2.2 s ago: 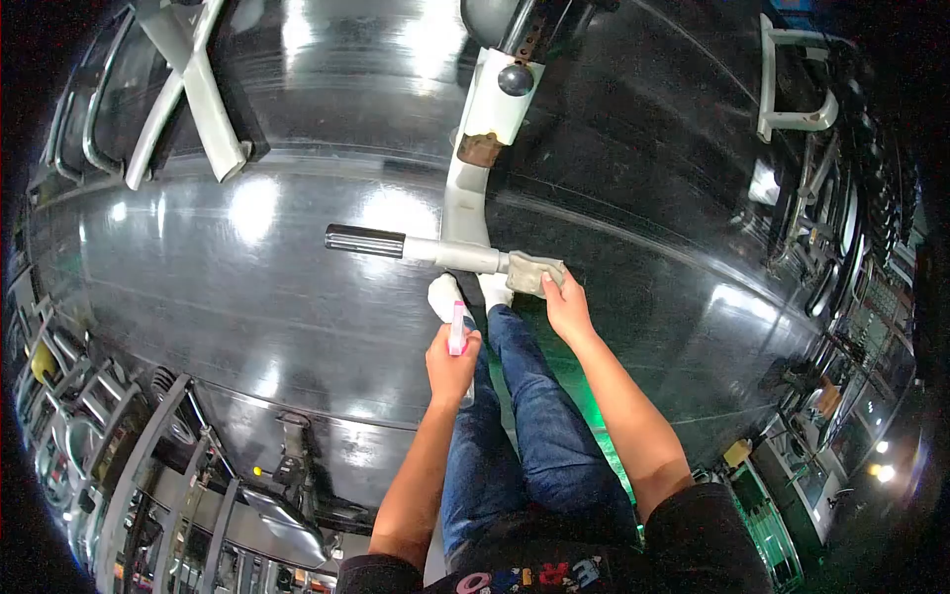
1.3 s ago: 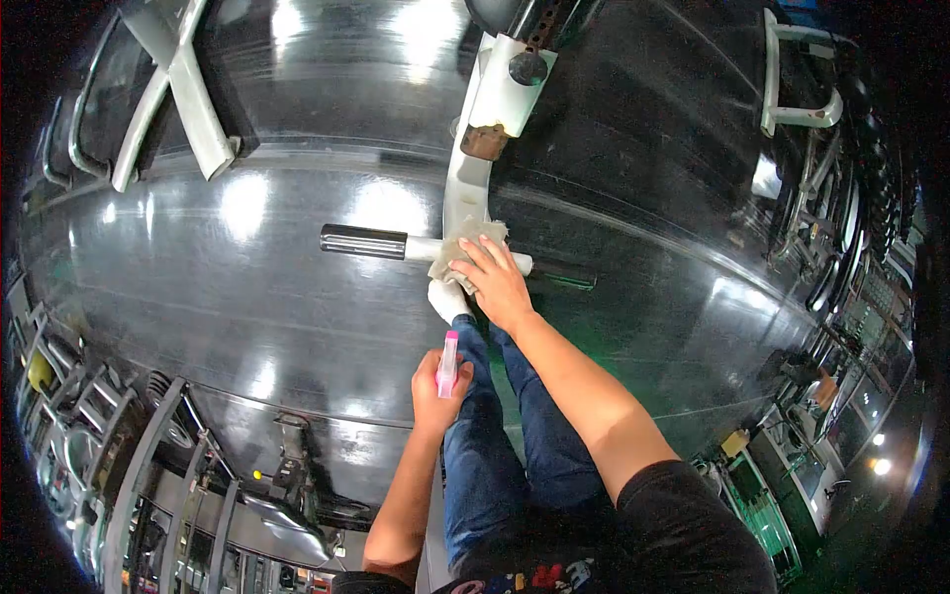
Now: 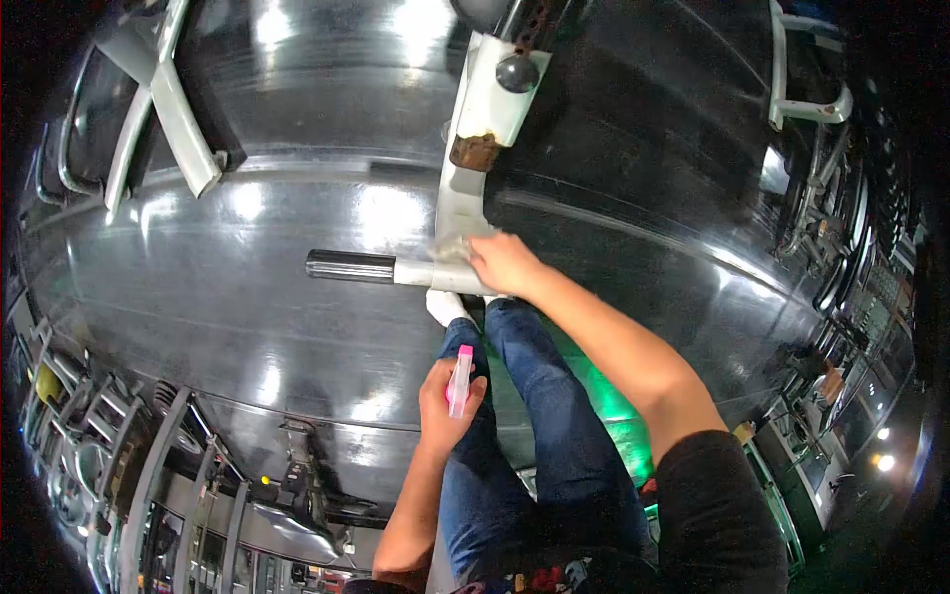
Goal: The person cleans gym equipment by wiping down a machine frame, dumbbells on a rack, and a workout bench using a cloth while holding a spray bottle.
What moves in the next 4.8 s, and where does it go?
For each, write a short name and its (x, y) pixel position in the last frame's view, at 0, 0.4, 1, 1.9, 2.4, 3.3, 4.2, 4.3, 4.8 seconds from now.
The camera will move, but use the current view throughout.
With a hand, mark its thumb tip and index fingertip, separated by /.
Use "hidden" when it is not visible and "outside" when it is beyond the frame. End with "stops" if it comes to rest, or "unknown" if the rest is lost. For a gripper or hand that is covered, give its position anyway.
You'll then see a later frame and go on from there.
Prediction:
clear spray bottle with pink and white nozzle: (460, 385) (460, 431) (492, 479) (630, 472) (747, 396) (671, 399) (835, 264) (841, 251) (850, 255)
grey-beige cleaning cloth: (454, 247) (575, 297) (564, 419) (633, 443) (743, 385) (702, 348) (808, 245) (821, 233) (858, 219)
left hand: (479, 382)/(467, 372) (488, 428)/(474, 418) (516, 478)/(509, 453) (653, 470)/(643, 456) (757, 401)/(749, 383) (701, 389)/(687, 378) (842, 268)/(833, 253) (848, 259)/(838, 246) (855, 261)/(845, 244)
right hand: (471, 260)/(473, 254) (599, 333)/(582, 319) (580, 400)/(571, 382) (643, 460)/(615, 436) (749, 402)/(730, 371) (710, 362)/(693, 324) (814, 260)/(801, 229) (827, 245)/(813, 219) (864, 233)/(851, 201)

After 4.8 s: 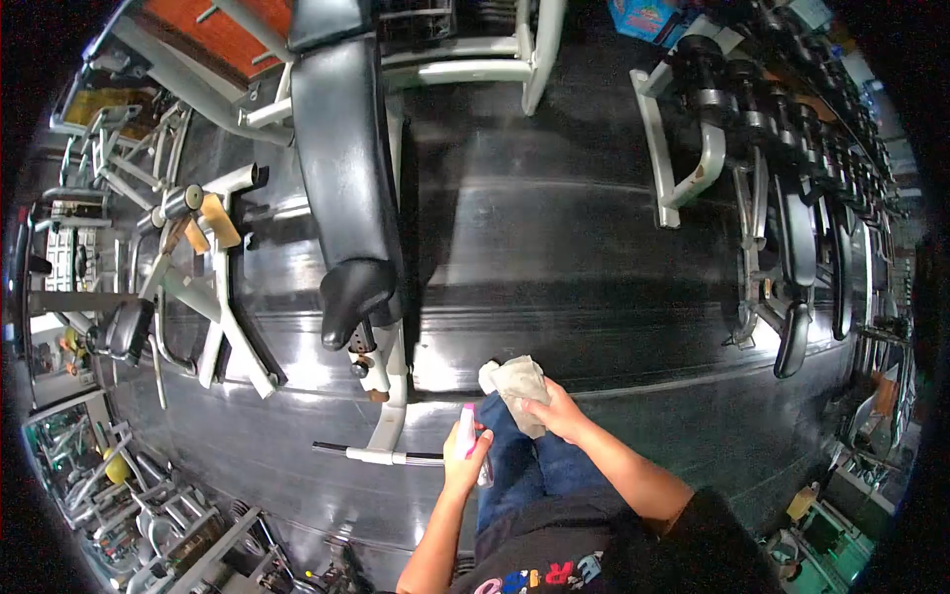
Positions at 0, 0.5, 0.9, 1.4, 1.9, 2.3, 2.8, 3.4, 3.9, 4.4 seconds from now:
clear spray bottle with pink and white nozzle: (468, 435) (481, 414) (521, 310) (463, 230) (419, 112) (429, 87) (453, 80) (483, 76) (468, 94) (461, 113)
grey-beige cleaning cloth: (521, 392) (562, 382) (595, 320) (552, 225) (512, 188) (541, 136) (500, 124) (524, 100) (516, 55) (438, 60)
left hand: (487, 435)/(479, 426) (509, 417)/(499, 409) (550, 312)/(535, 293) (485, 224)/(477, 225) (436, 111)/(419, 99) (445, 82)/(427, 77) (463, 80)/(458, 83) (492, 77)/(485, 78) (480, 94)/(474, 95) (473, 113)/(468, 113)
right hand: (521, 403)/(518, 379) (564, 398)/(563, 370) (598, 328)/(595, 310) (554, 231)/(553, 218) (512, 189)/(513, 188) (537, 136)/(539, 138) (496, 123)/(504, 125) (524, 94)/(530, 102) (508, 60)/(519, 57) (451, 65)/(446, 59)

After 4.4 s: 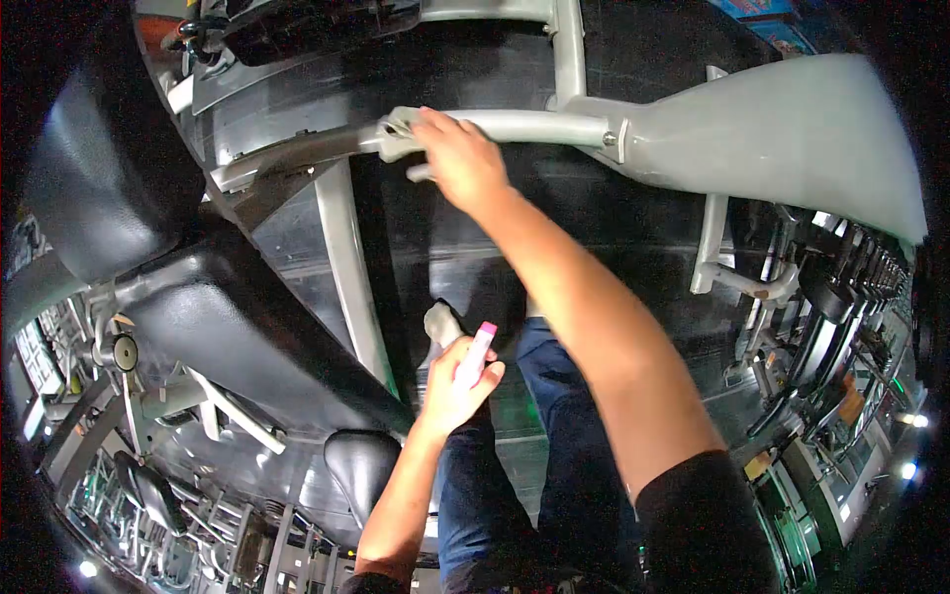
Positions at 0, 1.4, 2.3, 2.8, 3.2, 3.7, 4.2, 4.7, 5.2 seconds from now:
clear spray bottle with pink and white nozzle: (475, 358) (420, 372) (430, 388) (439, 390) (442, 393) (429, 426) (484, 517) (679, 593) (806, 522)
grey-beige cleaning cloth: (401, 135) (291, 153) (346, 181) (585, 210) (424, 169) (477, 256) (574, 433) (704, 504) (779, 484)
left hand: (499, 368)/(488, 358) (443, 378)/(430, 369) (452, 392)/(439, 383) (463, 395)/(453, 386) (468, 397)/(457, 386) (456, 429)/(445, 412) (503, 520)/(497, 492) (686, 589)/(690, 584) (803, 526)/(805, 519)
right hand: (433, 148)/(419, 130) (308, 162)/(299, 145) (376, 182)/(355, 165) (588, 193)/(590, 185) (428, 147)/(416, 149) (488, 250)/(477, 240) (585, 438)/(578, 423) (711, 510)/(709, 493) (782, 491)/(781, 475)

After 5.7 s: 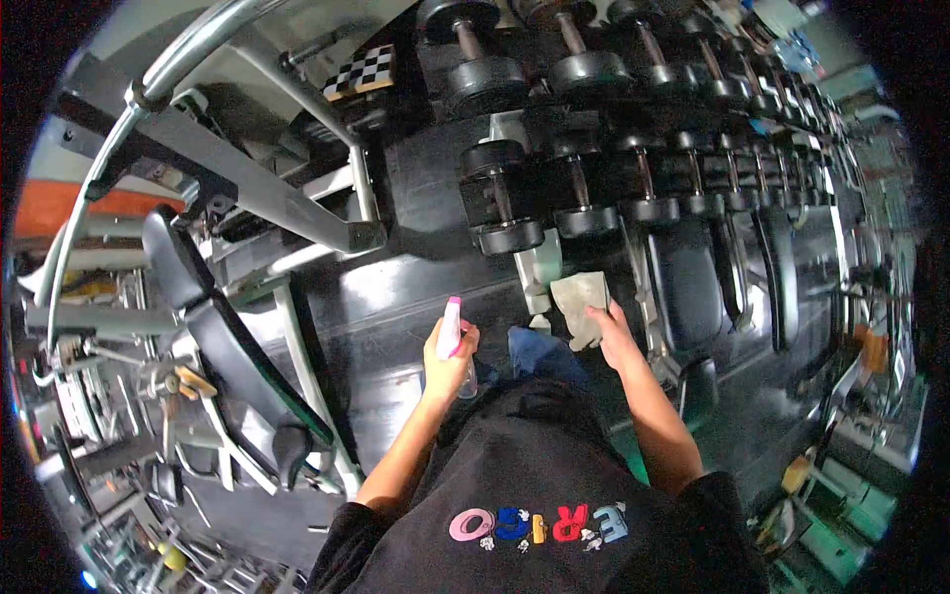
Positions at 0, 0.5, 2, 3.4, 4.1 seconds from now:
clear spray bottle with pink and white nozzle: (450, 331) (473, 290) (515, 216) (528, 210) (511, 236)
grey-beige cleaning cloth: (580, 306) (583, 267) (571, 194) (579, 211) (497, 152)
left hand: (475, 331)/(469, 331) (495, 291)/(489, 291) (535, 213)/(526, 219) (546, 207)/(537, 214) (530, 233)/(521, 235)
right hand: (588, 311)/(584, 296) (593, 265)/(590, 251) (573, 185)/(567, 184) (586, 205)/(578, 202) (505, 161)/(491, 140)

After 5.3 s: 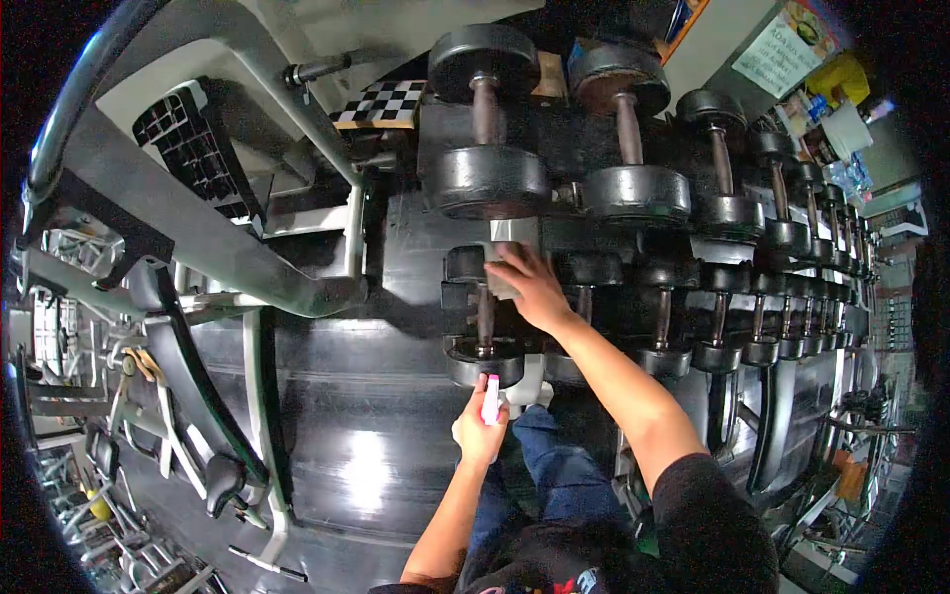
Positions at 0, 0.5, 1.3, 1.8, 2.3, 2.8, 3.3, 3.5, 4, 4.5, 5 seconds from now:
grey-beige cleaning cloth: (502, 272) (466, 269) (453, 263) (489, 274) (432, 251) (518, 228) (429, 264) (436, 247) (509, 226) (534, 243) (509, 296)
right hand: (522, 292)/(491, 264) (471, 282)/(439, 266) (448, 277)/(440, 268) (502, 297)/(476, 269) (445, 257)/(449, 250) (508, 235)/(515, 228) (443, 268)/(443, 259) (440, 260)/(450, 244) (509, 237)/(522, 241) (526, 242)/(526, 246) (531, 281)/(518, 278)

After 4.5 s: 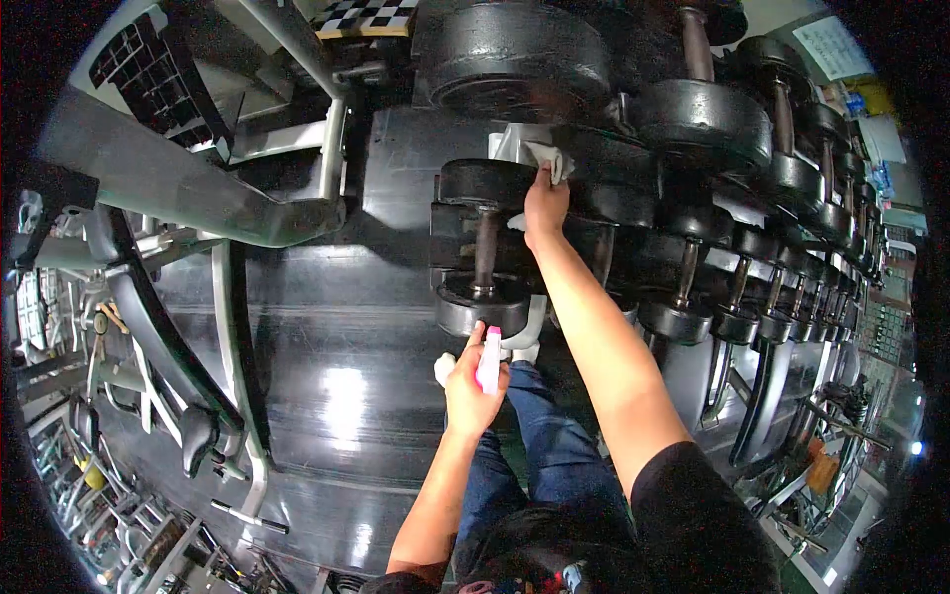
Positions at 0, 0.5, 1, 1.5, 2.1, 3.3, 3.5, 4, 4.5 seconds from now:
clear spray bottle with pink and white nozzle: (490, 362) (489, 362) (488, 363) (467, 389) (464, 401) (414, 429) (417, 433) (410, 444) (416, 439)
grey-beige cleaning cloth: (551, 165) (519, 226) (453, 226) (590, 310) (550, 381) (506, 338) (494, 328) (454, 306) (537, 299)
left hand: (499, 367)/(492, 352) (499, 368)/(491, 352) (497, 367)/(490, 350) (484, 395)/(477, 389) (488, 406)/(477, 399) (432, 436)/(423, 402) (435, 441)/(428, 408) (431, 449)/(423, 420) (436, 447)/(433, 419)
right hand: (543, 162)/(540, 168) (549, 210)/(532, 204) (490, 202)/(465, 200) (601, 315)/(594, 303) (554, 392)/(547, 378) (508, 364)/(490, 346) (441, 343)/(430, 322) (420, 326)/(422, 319) (527, 306)/(529, 295)

